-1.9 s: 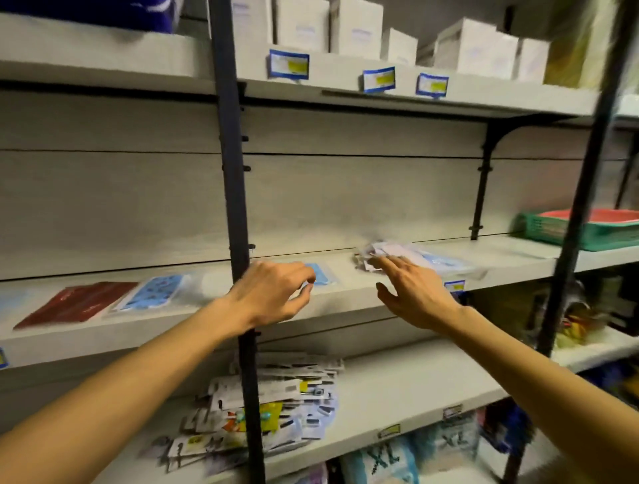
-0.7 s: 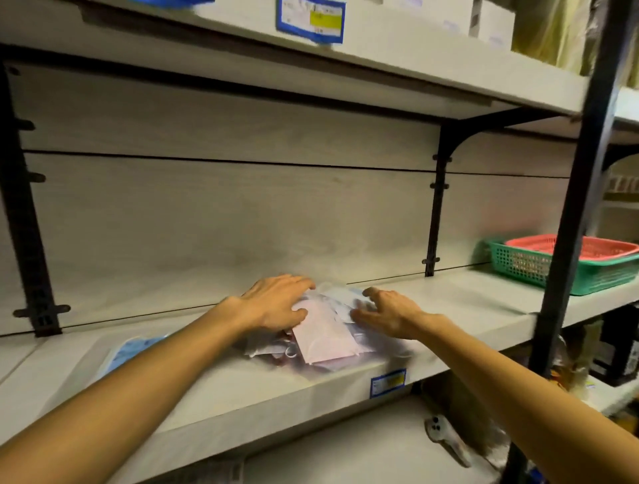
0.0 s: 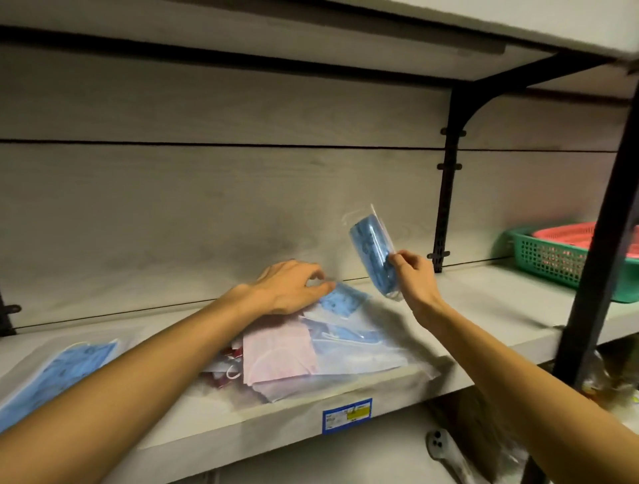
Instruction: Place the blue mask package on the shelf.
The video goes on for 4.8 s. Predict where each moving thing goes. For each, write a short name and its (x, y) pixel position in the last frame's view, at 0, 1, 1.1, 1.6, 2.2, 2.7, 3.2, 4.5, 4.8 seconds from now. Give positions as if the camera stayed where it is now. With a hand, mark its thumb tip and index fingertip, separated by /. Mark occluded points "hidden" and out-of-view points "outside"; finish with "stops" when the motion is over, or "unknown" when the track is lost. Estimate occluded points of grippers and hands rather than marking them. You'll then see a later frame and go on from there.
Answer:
blue patterned mask package: (372, 252) (384, 251) (367, 250) (217, 268) (84, 349) (74, 374) stops
blue patterned mask package: (339, 299) (288, 262) (270, 262) (58, 289) (10, 374) hidden hidden hidden hidden
blue patterned mask package: hidden hidden hidden hidden hidden hidden hidden (317, 296) (264, 280)
blue floral mask package: hidden hidden hidden hidden hidden hidden hidden (408, 274) (384, 243)
left hand: (333, 284)/(321, 281) (273, 263)/(272, 255) (254, 266)/(251, 256) (25, 308)/(31, 291) outside (59, 334)/(62, 319) (233, 312)/(240, 298) (305, 295)/(289, 257) (248, 281)/(245, 264)
right hand: (390, 260)/(386, 273) (400, 258)/(393, 262) (385, 253)/(370, 259) (230, 280)/(229, 279) (104, 350)/(109, 350) (105, 354)/(122, 309) (319, 319)/(328, 279) (415, 265)/(413, 274) (390, 257)/(398, 252)

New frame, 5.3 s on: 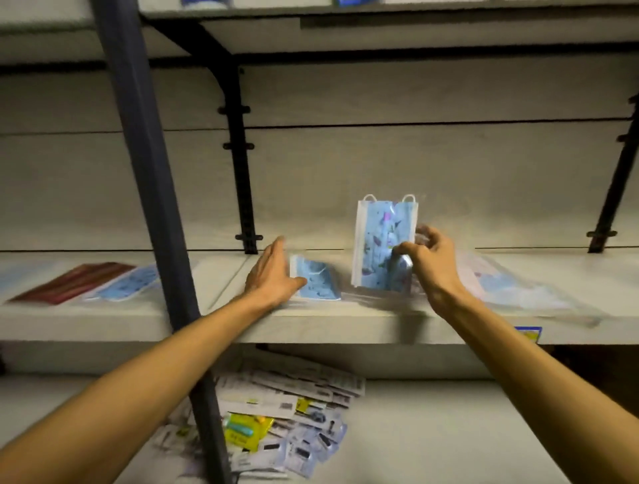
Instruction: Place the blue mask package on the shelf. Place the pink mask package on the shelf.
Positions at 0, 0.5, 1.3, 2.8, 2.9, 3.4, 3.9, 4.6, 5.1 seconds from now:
blue floral mask package: (385, 245) (240, 290) (106, 268) (144, 277) stops
pink patterned mask package: (469, 274) (469, 274) (469, 274) (469, 274) (469, 274) (469, 274) (469, 274) (448, 270) (501, 231)
left hand: (303, 279)/(281, 239) (158, 303)/(164, 290) (31, 295)/(35, 268) (114, 338)/(143, 311) (153, 350)/(182, 317) (336, 327)/(342, 301) (392, 271)/(402, 261) (409, 229)/(415, 221) (428, 214)/(430, 208)
right hand: (398, 251)/(405, 234) (257, 283)/(258, 267) (119, 263)/(123, 256) (203, 333)/(228, 318) (242, 344)/(271, 316) (412, 346)/(443, 308) (438, 287)/(469, 267) (436, 265)/(450, 267) (502, 220)/(498, 225)

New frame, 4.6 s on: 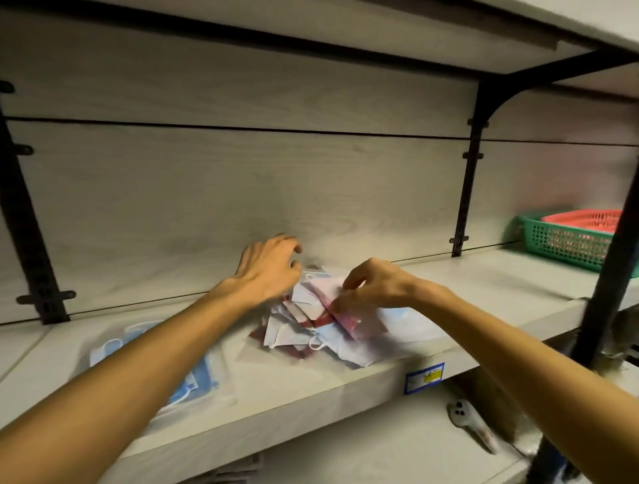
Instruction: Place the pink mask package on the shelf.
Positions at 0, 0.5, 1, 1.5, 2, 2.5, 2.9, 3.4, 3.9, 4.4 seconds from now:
pink patterned mask package: (344, 307) (392, 252) (399, 256) (394, 253) (380, 224) (287, 294) outside hidden hidden hidden
pink patterned mask package: hidden (355, 284) (371, 285) (341, 264) (303, 254) (201, 367) hidden hidden hidden hidden
left hand: (294, 259)/(301, 247) (315, 238)/(316, 230) (389, 290)/(348, 272) (326, 262)/(326, 244) (282, 255)/(294, 244) (55, 280)/(208, 299) unknown
right hand: (331, 304)/(345, 301) (390, 240)/(387, 246) (407, 250)/(406, 254) (399, 257)/(402, 255) (384, 235)/(385, 232) (307, 294)/(308, 290) outside unknown

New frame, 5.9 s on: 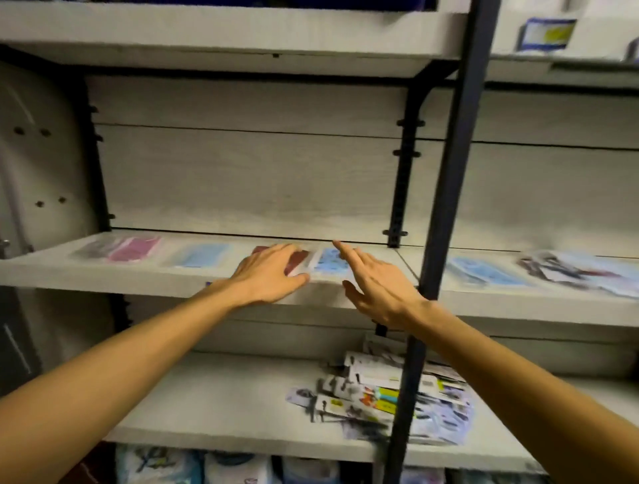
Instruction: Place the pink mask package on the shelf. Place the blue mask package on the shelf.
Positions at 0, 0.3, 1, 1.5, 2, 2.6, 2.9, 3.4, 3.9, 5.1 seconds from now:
plain blue mask package: (594, 264) (594, 264) (594, 264) (594, 264) (616, 254) outside (619, 220) (586, 220) (506, 242) (220, 230)
plain blue mask package: hidden hidden hidden (585, 262) (611, 263) (581, 226) (554, 233) (520, 245) (407, 266) (189, 251)
left hand: (309, 275)/(301, 250) (444, 292)/(440, 276) (583, 267)/(577, 257) (585, 251)/(570, 245) (608, 268)/(575, 255) (553, 215)/(559, 228) (531, 231)/(522, 239) (484, 264)/(482, 252) (376, 284)/(371, 271) (186, 244)/(177, 232)
right hand: (344, 282)/(338, 235) (508, 298)/(505, 254) outside (625, 262)/(636, 257) (619, 258)/(626, 260) outside (605, 232)/(605, 227) (557, 238)/(547, 232) (476, 266)/(475, 251) (228, 246)/(241, 234)

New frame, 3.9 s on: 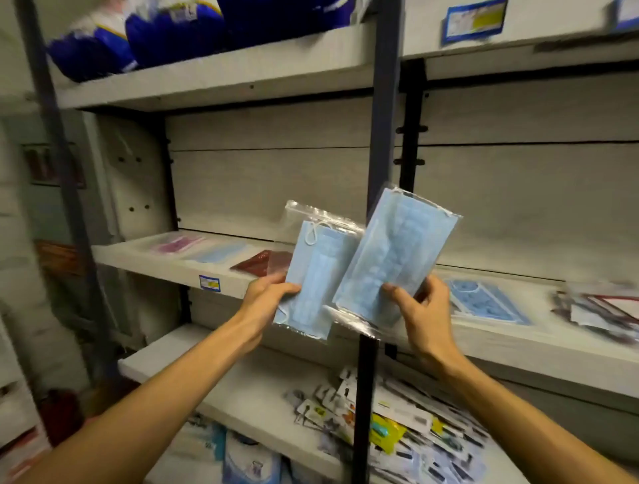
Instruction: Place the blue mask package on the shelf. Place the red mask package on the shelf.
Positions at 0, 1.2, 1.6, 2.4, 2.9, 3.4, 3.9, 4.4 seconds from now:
plain blue mask package: (395, 259) (224, 237) (219, 246) stops
plain blue mask package: (316, 276) (200, 253) (205, 261) (191, 258) stops
red mask package: (617, 307) (617, 307) (617, 307) (617, 307) (617, 307) (617, 307) outside outside
left hand: (298, 291)/(303, 279) (199, 243)/(198, 233) (210, 245)/(213, 236) (297, 270)/(301, 264) (495, 337)/(494, 323) (632, 313)/(624, 289) (632, 246)/(621, 253) outside
right hand: (381, 284)/(392, 269) (227, 247)/(241, 237) (217, 249)/(250, 244) (323, 283)/(319, 271) (554, 355)/(558, 319) outside outside outside

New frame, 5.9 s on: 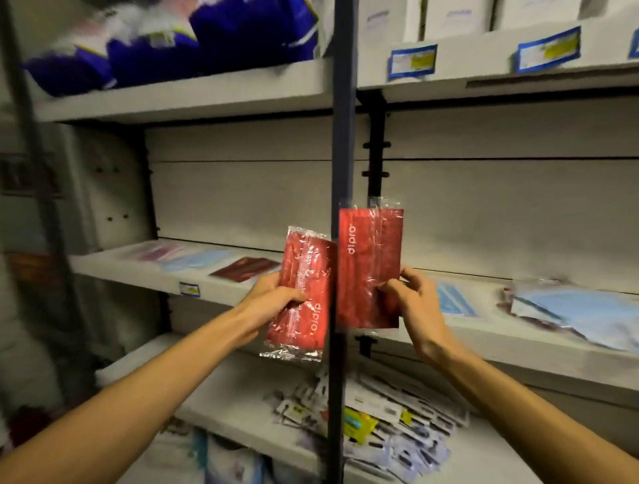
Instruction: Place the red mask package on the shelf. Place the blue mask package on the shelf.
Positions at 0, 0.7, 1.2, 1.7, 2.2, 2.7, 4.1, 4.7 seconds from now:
red mask package: (369, 267) (255, 250) (255, 263) (243, 268) (240, 268) (240, 268) hidden hidden
red mask package: (303, 293) (219, 264) (241, 274) (231, 270) hidden hidden hidden hidden
plain blue mask package: (569, 302) (569, 302) (569, 302) (569, 302) (569, 302) (569, 302) (561, 294) (519, 273)
left hand: (305, 297)/(308, 284) (206, 272)/(205, 247) (240, 258)/(236, 245) (227, 264)/(233, 256) (255, 286)/(269, 265) (411, 356)/(420, 327) (546, 290)/(542, 275) (533, 276)/(514, 271)
right hand: (379, 283)/(373, 274) (262, 260)/(263, 250) (258, 266)/(266, 262) (245, 263)/(267, 256) (284, 293)/(286, 266) (474, 363)/(502, 320) (608, 302)/outside (638, 281)/outside

